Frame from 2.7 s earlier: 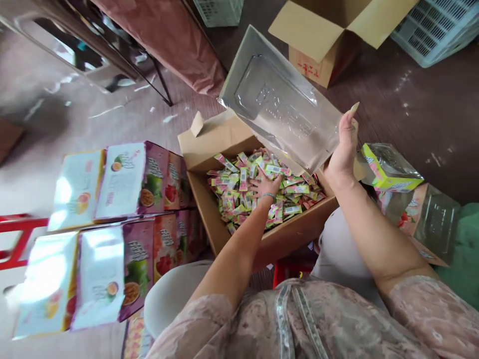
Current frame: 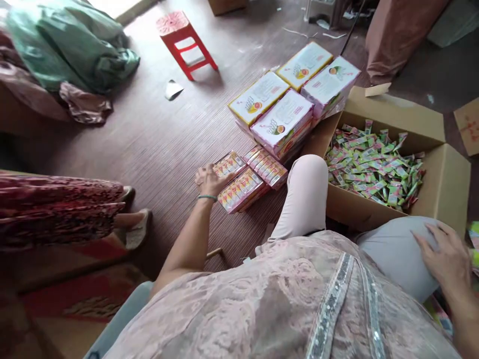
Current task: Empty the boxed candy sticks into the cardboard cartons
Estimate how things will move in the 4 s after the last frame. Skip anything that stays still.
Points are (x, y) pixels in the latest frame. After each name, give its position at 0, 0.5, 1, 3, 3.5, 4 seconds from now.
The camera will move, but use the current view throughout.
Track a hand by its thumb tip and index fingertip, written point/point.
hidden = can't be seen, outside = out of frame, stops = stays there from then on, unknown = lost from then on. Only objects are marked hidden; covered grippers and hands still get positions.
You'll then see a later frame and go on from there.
pink grapefruit candy box: (241, 189) (245, 185) (248, 196) (391, 147) (387, 131) (410, 127)
left hand: (228, 170)/(212, 166) (251, 204)/(236, 185) (250, 200)/(241, 189) (368, 123)/(364, 126) unknown
right hand: (415, 231)/(421, 219) (407, 229)/(409, 226) (402, 222)/(406, 221) unknown

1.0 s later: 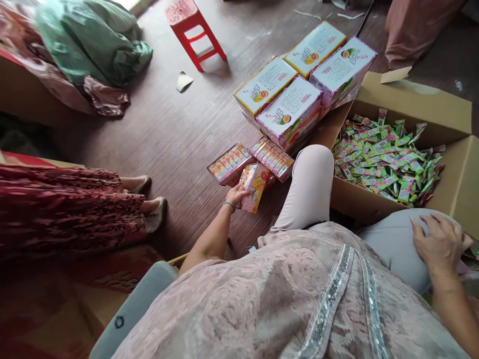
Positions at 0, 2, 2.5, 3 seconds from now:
pink grapefruit candy box: (253, 186) (406, 138) (404, 121) (430, 115)
left hand: (255, 190)/(247, 180) (382, 112)/(378, 115) unknown

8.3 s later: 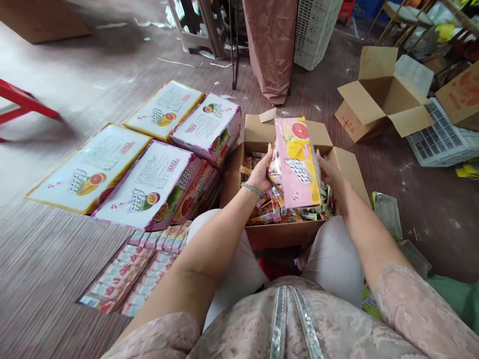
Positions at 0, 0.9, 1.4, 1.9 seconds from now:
pink grapefruit candy box: (296, 163) (287, 152) (321, 164) (321, 157)

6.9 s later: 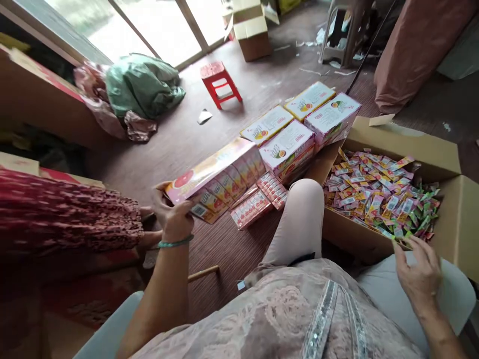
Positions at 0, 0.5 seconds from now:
pink grapefruit candy box: (217, 179) (399, 193)
left hand: (202, 195)/(176, 188) (375, 200)/(384, 159)
right hand: (394, 242)/(402, 237) (411, 203)/(406, 202)

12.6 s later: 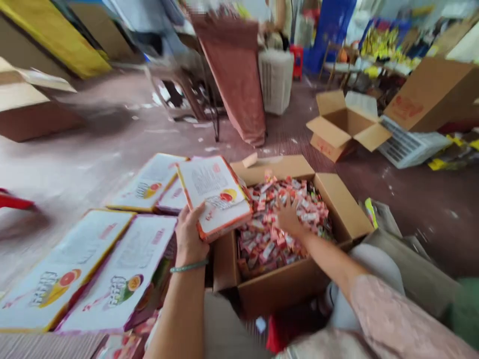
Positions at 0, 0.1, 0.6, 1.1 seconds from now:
orange and white candy box: (214, 194) (216, 191) (224, 186) (220, 189)
left hand: (208, 203)/(204, 200) (211, 203)/(205, 200) (216, 202)/(216, 203) (209, 205)/(211, 202)
right hand: (274, 224)/(271, 209) (285, 212)/(286, 199) (297, 200)/(300, 195) (257, 193)/(262, 183)

